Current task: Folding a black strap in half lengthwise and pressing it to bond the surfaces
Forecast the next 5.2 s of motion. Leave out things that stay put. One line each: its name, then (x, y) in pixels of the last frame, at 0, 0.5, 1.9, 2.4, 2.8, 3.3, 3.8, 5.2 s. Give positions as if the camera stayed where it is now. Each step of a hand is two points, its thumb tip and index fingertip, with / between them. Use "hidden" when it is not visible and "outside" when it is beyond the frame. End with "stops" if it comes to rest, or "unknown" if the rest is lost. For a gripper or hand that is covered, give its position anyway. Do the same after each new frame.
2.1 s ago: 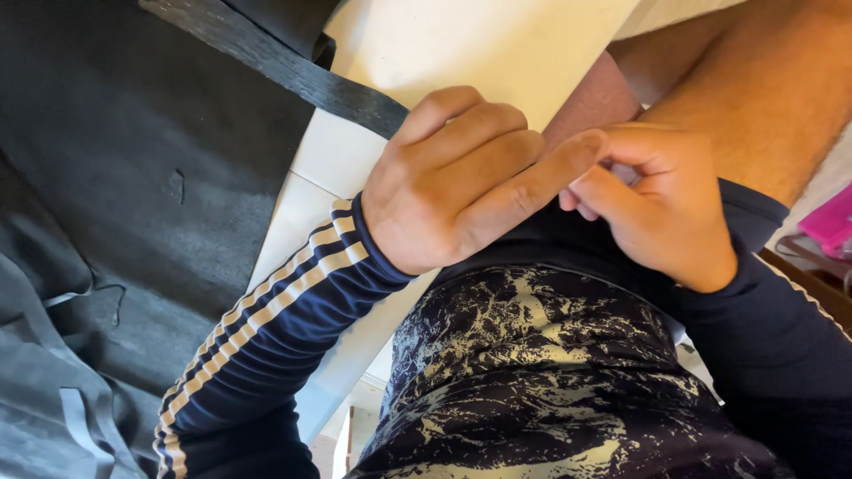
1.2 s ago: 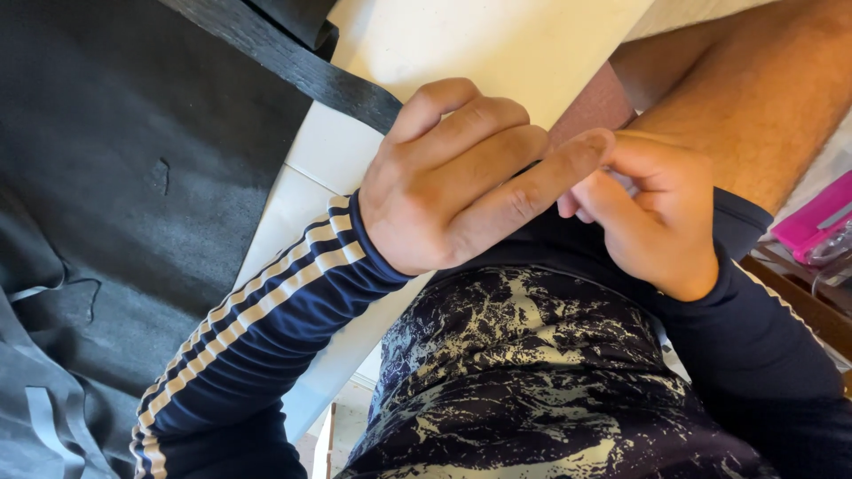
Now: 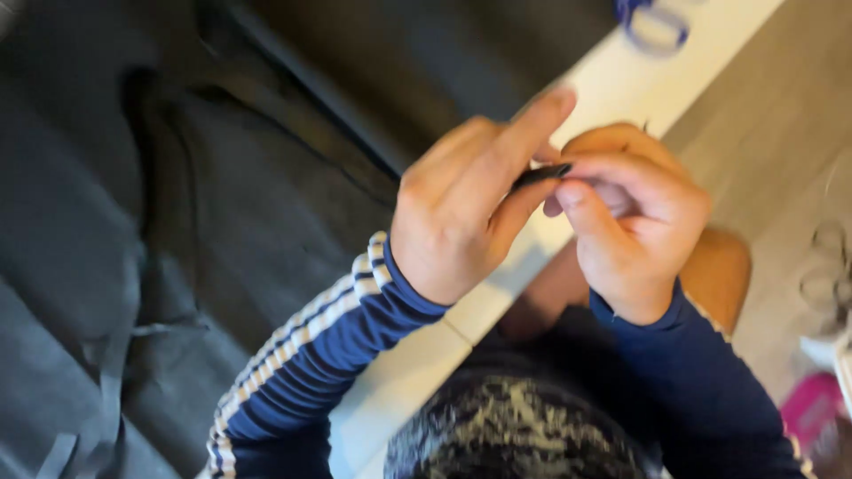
long black strap: (535, 176) (267, 182) (492, 145) (486, 127) (511, 119) (503, 126) (499, 141) (476, 118)
left hand: (561, 169)/(558, 104) (552, 110)/outside (506, 58)/outside (513, 41)/outside (525, 66)/outside (519, 62)/outside (513, 54)/outside (497, 11)/outside
right hand: (564, 182)/(560, 171) (539, 90)/(523, 67) (541, 57)/(559, 34) (571, 19)/(587, 5) (565, 24)/(558, 10) (549, 45)/(550, 28) (530, 27)/(543, 28) (536, 56)/(544, 22)

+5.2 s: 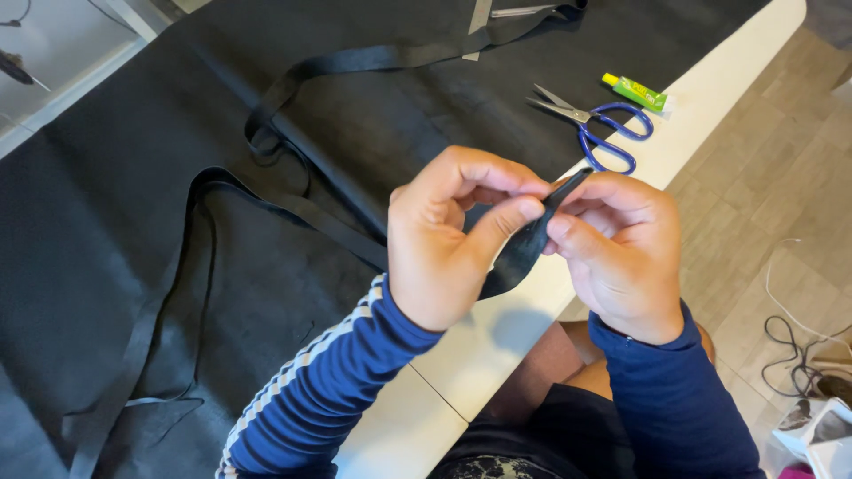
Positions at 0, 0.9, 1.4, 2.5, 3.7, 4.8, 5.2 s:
long black strap: (516, 259) (510, 279) (514, 286) (498, 284) (504, 287) (516, 266) (513, 262)
left hand: (540, 204)/(527, 184) (520, 218)/(533, 185) (516, 225)/(529, 191) (505, 214)/(519, 170) (510, 201)/(508, 166) (538, 216)/(537, 170) (529, 207)/(532, 165)
right hand: (551, 225)/(553, 205) (545, 222)/(544, 207) (540, 222)/(532, 221) (528, 209)/(525, 218) (536, 200)/(528, 202) (552, 217)/(550, 199) (545, 211)/(548, 196)

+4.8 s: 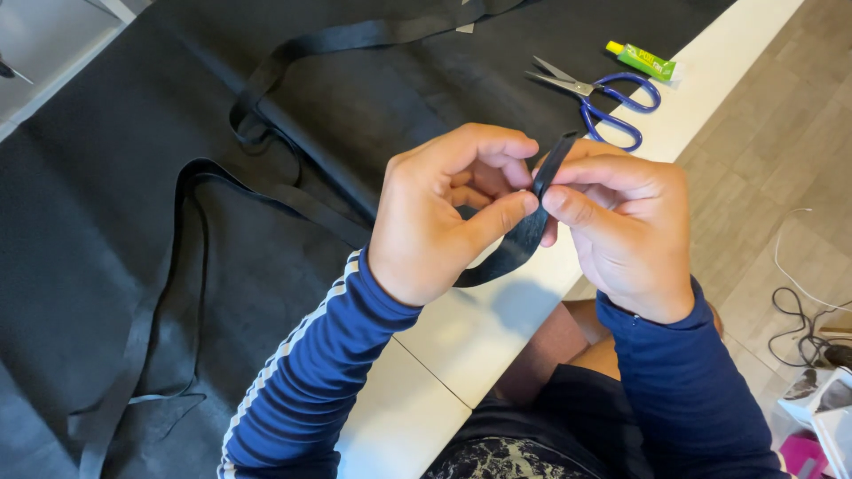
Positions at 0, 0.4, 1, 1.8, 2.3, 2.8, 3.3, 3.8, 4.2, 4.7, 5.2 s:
long black strap: (513, 253) (510, 249) (495, 263) (497, 261) (498, 256) (500, 251) (493, 260) (498, 254) (495, 251) (513, 248) (523, 241)
left hand: (535, 200)/(532, 150) (525, 190)/(527, 144) (511, 192)/(513, 165) (513, 189)/(510, 177) (511, 184)/(509, 154) (519, 182)/(513, 130) (512, 176)/(507, 139) (527, 178)/(502, 114) (511, 159)/(479, 133) (529, 168)/(520, 138) (542, 182)/(548, 172)
right hand: (550, 200)/(547, 181) (542, 193)/(546, 177) (524, 197)/(533, 183) (535, 192)/(525, 181) (532, 183)/(530, 189) (535, 185)/(539, 193) (518, 192)/(530, 207) (515, 200)/(523, 216) (515, 237)/(497, 224) (543, 210)/(519, 204) (552, 196)/(550, 176)

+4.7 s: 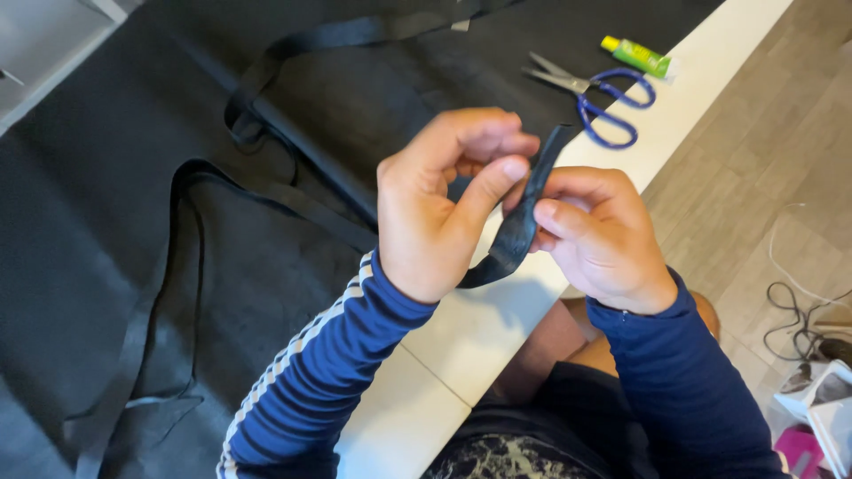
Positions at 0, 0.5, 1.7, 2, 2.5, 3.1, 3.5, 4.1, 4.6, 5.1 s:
long black strap: (510, 245) (519, 238) (516, 253) (509, 244) (516, 241) (548, 198) (615, 150) (574, 221) (535, 263) (531, 271)
left hand: (525, 165)/(516, 134) (538, 179)/(544, 168) (523, 185)/(533, 190) (524, 175)/(538, 176) (531, 180)/(538, 179) (536, 208)/(550, 174) (545, 238)/(541, 196) (462, 392)/(463, 316) (472, 284)/(477, 260) (546, 190)/(546, 170)
right hand: (540, 207)/(516, 202) (548, 192)/(546, 173) (537, 199)/(537, 196) (538, 192)/(534, 190) (539, 191)/(536, 193) (587, 160)/(582, 149) (822, 43)/(834, 21) (725, 74)/(736, 76) (571, 157)/(576, 160) (554, 184)/(557, 180)

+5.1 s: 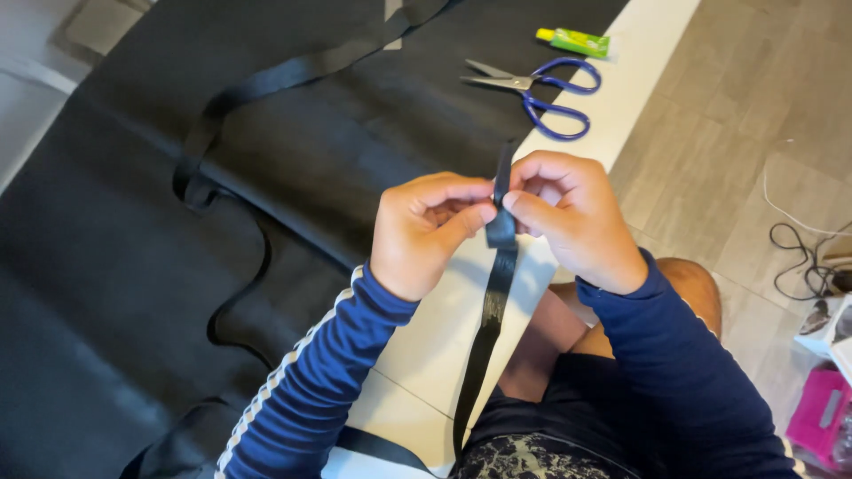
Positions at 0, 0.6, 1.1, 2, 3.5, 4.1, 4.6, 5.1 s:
long black strap: (497, 290) (487, 300) (486, 303) (478, 305) (475, 309) (456, 299) stops
left hand: (495, 207)/(492, 187) (501, 209)/(495, 185) (501, 211)/(497, 188) (483, 202)/(490, 180) (472, 186)/(475, 165) (476, 193)/(487, 183) stops
right hand: (505, 197)/(507, 191) (497, 214)/(502, 196) (498, 212)/(507, 197) (498, 205)/(502, 200) (501, 207)/(490, 206) (504, 204)/(489, 190) stops

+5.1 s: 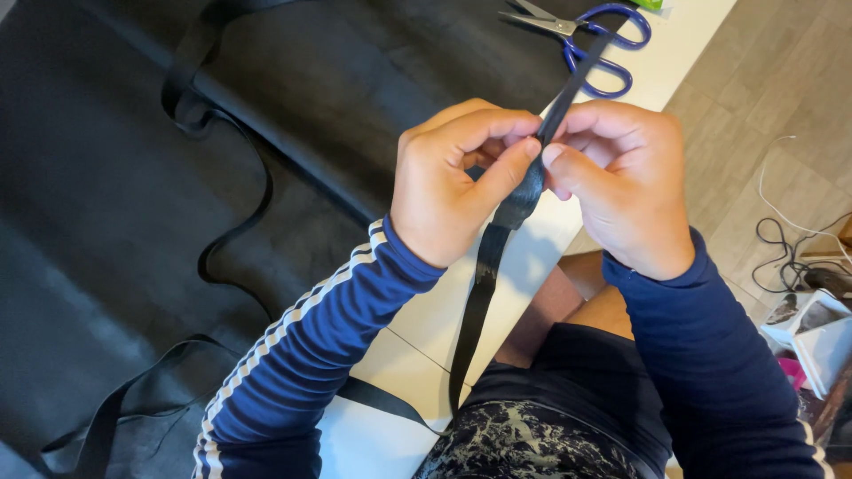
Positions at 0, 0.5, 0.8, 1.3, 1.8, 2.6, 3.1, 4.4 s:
long black strap: (489, 259) (485, 255) (481, 260) (478, 260) (475, 262) (467, 263) stops
left hand: (531, 141)/(538, 131) (533, 167)/(531, 132) (532, 157)/(527, 126) (518, 142)/(522, 111) (516, 148)/(514, 139) (492, 133)/(517, 101) (505, 121)/(498, 77) (508, 144)/(507, 75)
right hand: (546, 152)/(538, 141) (546, 137)/(543, 130) (533, 141)/(530, 134) (527, 136)/(530, 149) (523, 142)/(517, 145) (519, 140)/(504, 131) (526, 114)/(529, 121) (518, 137)/(523, 138)

